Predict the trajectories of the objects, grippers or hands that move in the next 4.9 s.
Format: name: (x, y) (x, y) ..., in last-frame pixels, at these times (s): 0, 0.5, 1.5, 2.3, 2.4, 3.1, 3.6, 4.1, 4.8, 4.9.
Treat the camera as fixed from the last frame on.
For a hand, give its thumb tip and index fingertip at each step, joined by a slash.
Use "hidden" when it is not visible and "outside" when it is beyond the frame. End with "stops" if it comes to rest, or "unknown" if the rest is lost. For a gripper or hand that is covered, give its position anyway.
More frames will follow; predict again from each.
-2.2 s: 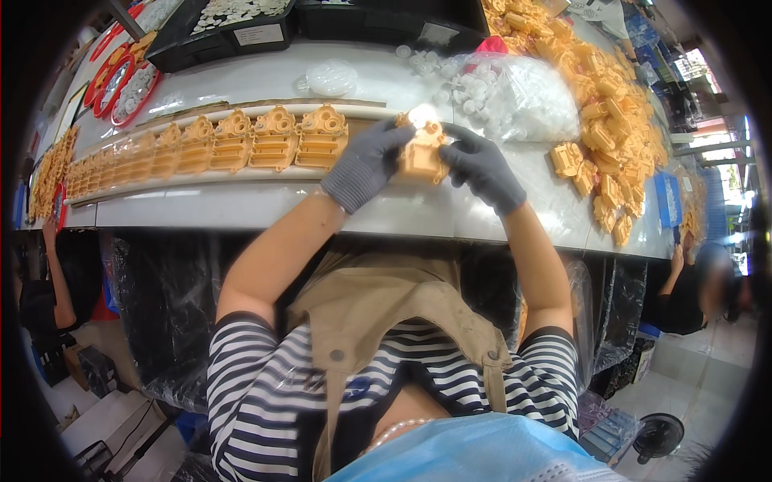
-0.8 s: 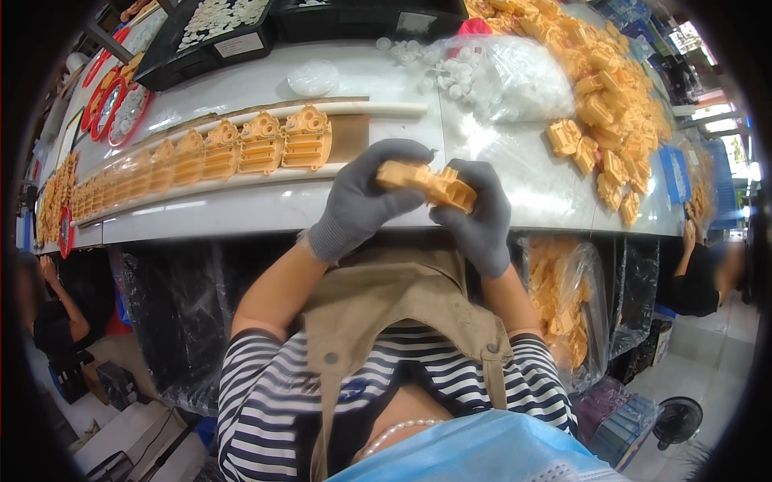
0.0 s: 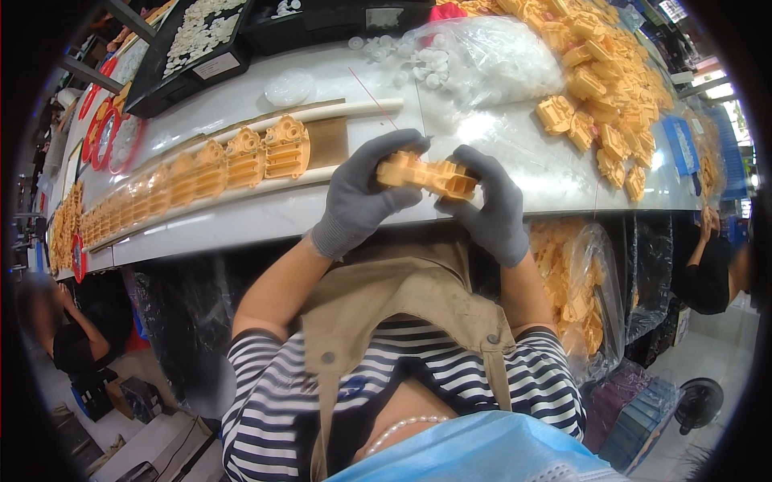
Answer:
orange plastic housing: (427, 176) (457, 175) hidden hidden hidden hidden hidden hidden hidden hidden
pile of orange plastic housings: (603, 78) (603, 78) (575, 65) (616, 87) (616, 88) (595, 53) (579, 44) (576, 34) (593, 41) (582, 31)
left hand: (419, 194)/(418, 144) (444, 192)/(452, 162) (401, 175)/(406, 146) (583, 147)/(595, 109) (584, 145)/(595, 107) (579, 84)/(589, 65) (573, 62)/(580, 45) (574, 156)/(580, 143) (290, 165)/(288, 140) (266, 199)/(259, 176)
right hand: (438, 203)/(456, 155) (460, 192)/(476, 152) (581, 57)/(597, 54) (591, 157)/(633, 139) (592, 154)/(633, 136) (592, 86)/(625, 80) (586, 63)/(620, 65) (590, 78)/(616, 74) (628, 117)/(635, 119) (599, 92)/(606, 97)

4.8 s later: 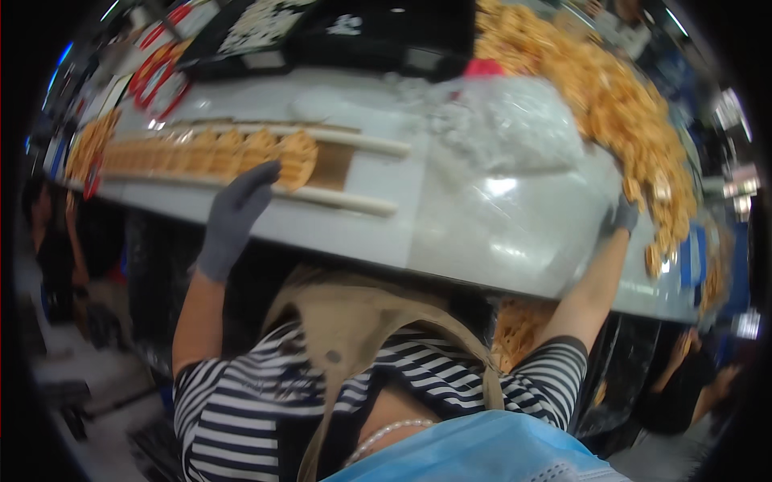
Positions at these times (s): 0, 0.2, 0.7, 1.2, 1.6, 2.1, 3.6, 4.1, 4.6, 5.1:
pile of orange plastic housings: (627, 127) (619, 113) (602, 99) stops
row of orange plastic housings: (199, 154) (199, 154) (199, 154) (172, 157) (174, 162) (200, 164) (213, 154) (232, 156) (232, 163) (232, 163)
left hand: (281, 181)/(288, 157) (252, 205)/(254, 182) (173, 176)/(163, 165) (119, 144)/(104, 154) (118, 142)/(105, 148) (111, 162)/(105, 157) (197, 171)/(180, 147) (333, 226)/(336, 180) (333, 225)/(340, 182) (342, 235)/(355, 201)
right hand: (641, 211)/(648, 215) (619, 180)/(625, 186) (393, 147)/(390, 123) (247, 188)/(238, 150) (260, 195)/(247, 154) (253, 200)/(244, 160) (403, 173)/(431, 150) (382, 172)/(418, 152) (414, 158)/(425, 143) (432, 116)/(441, 119)

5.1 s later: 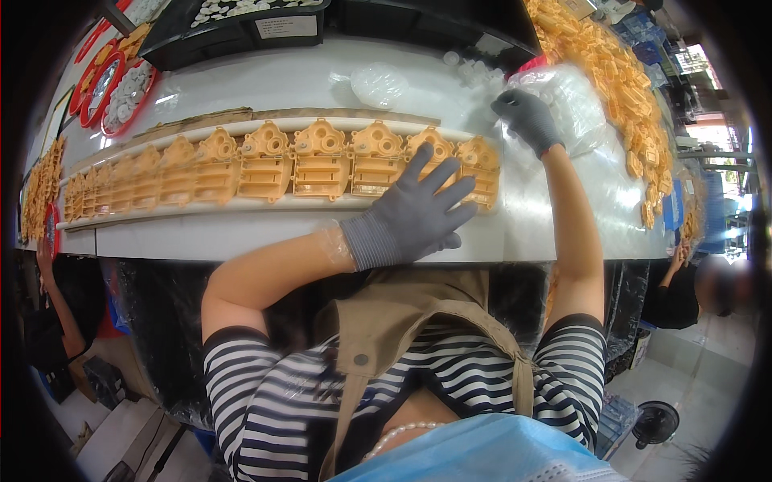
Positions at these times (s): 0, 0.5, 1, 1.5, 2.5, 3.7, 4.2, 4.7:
small white plastic gear: hidden (491, 115) (426, 90) (386, 88) (484, 69) (492, 153) (486, 159) (486, 159)
small white plastic gear: hidden hidden hidden hidden hidden hidden (514, 106) (411, 80)
left hand: (452, 238)/(469, 204) (479, 251)/(496, 216) (481, 247)/(500, 209) (479, 242)/(500, 205) (473, 236)/(495, 195) (469, 227)/(483, 191) (472, 229)/(487, 192) (475, 227)/(488, 191)
right hand: (497, 104)/(499, 104) (493, 118)/(488, 117) (442, 86)/(438, 85) (406, 83)/(403, 84) (498, 80)/(478, 74) (507, 158)/(506, 151) (511, 110)/(513, 107) (428, 74)/(423, 72)

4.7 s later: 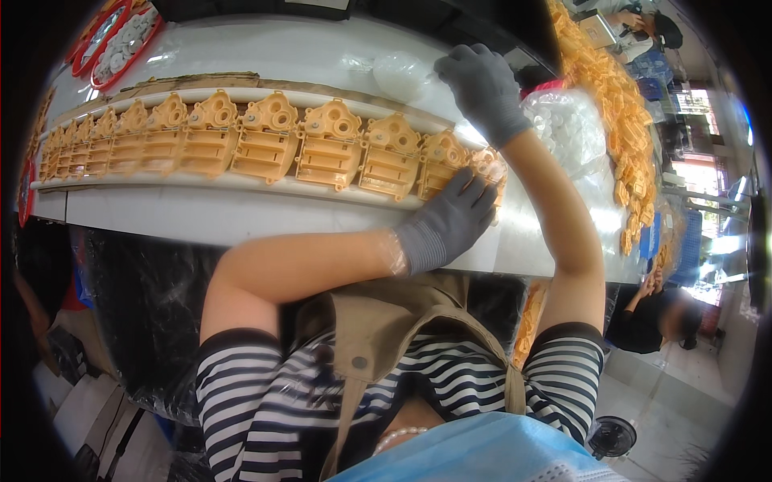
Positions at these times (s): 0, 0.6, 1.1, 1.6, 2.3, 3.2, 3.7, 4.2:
small white plastic gear: (433, 76) (417, 66) (516, 105) (455, 153) stops
small white plastic gear: hidden hidden hidden hidden hidden (417, 77) (451, 47) (440, 125)
left hand: (470, 234)/(488, 201) (472, 232)/(490, 200) (454, 247)/(482, 212) (435, 253)/(457, 219) (434, 255)/(453, 221) (435, 252)/(455, 221) (434, 253)/(455, 223) (407, 251)/(429, 205)
right hand: (451, 73)/(446, 71) (424, 72)/(420, 66) (518, 122)/(507, 112) (471, 166)/(465, 153) (505, 112)/(512, 108) (434, 75)/(427, 75) (455, 57)/(446, 50) (455, 125)/(445, 117)

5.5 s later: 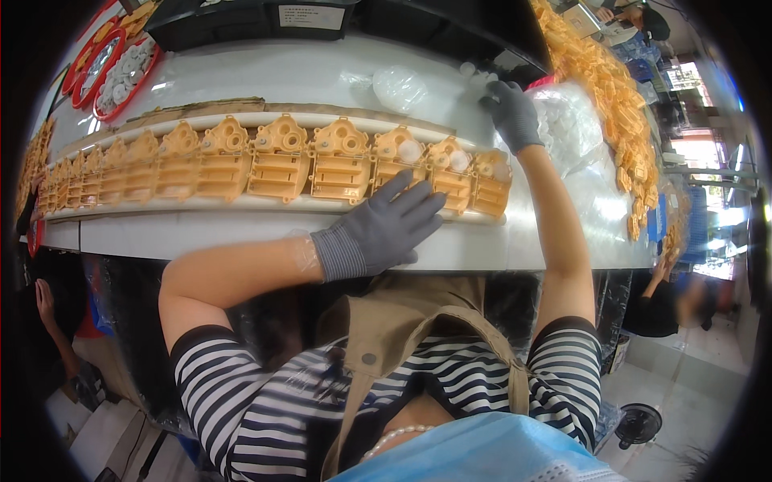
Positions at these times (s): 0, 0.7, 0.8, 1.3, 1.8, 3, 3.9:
small white plastic gear: (491, 80) (398, 85) (394, 85) (419, 63) (397, 114) (355, 142) (355, 142)
small white plastic gear: hidden hidden hidden hidden hidden (471, 73) (416, 101)
left hand: (413, 254)/(433, 215) (411, 255)/(435, 218) (410, 256)/(435, 219) (411, 254)/(433, 219) (378, 256)/(394, 218) (356, 238)/(363, 193) unknown
right hand: (486, 97)/(491, 86) (415, 81)/(409, 81) (410, 83)/(405, 81) (427, 70)/(424, 65) (413, 108)/(402, 109) (475, 78)/(473, 72) (428, 99)/(424, 97)

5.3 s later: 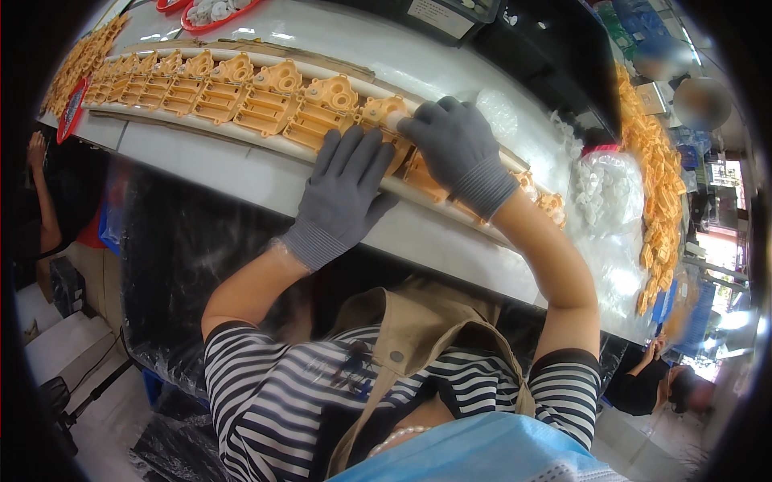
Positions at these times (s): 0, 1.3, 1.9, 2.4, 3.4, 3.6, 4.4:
small white plastic gear: hidden (499, 122) (530, 102) (423, 78) (340, 92) (338, 93) (346, 98)
right hand: (423, 135)/(410, 125) (514, 123)/(508, 123) (534, 110)/(530, 104) (440, 92)/(424, 91) (357, 102)/(356, 94) (356, 98)/(351, 94) (508, 93)/(511, 93)

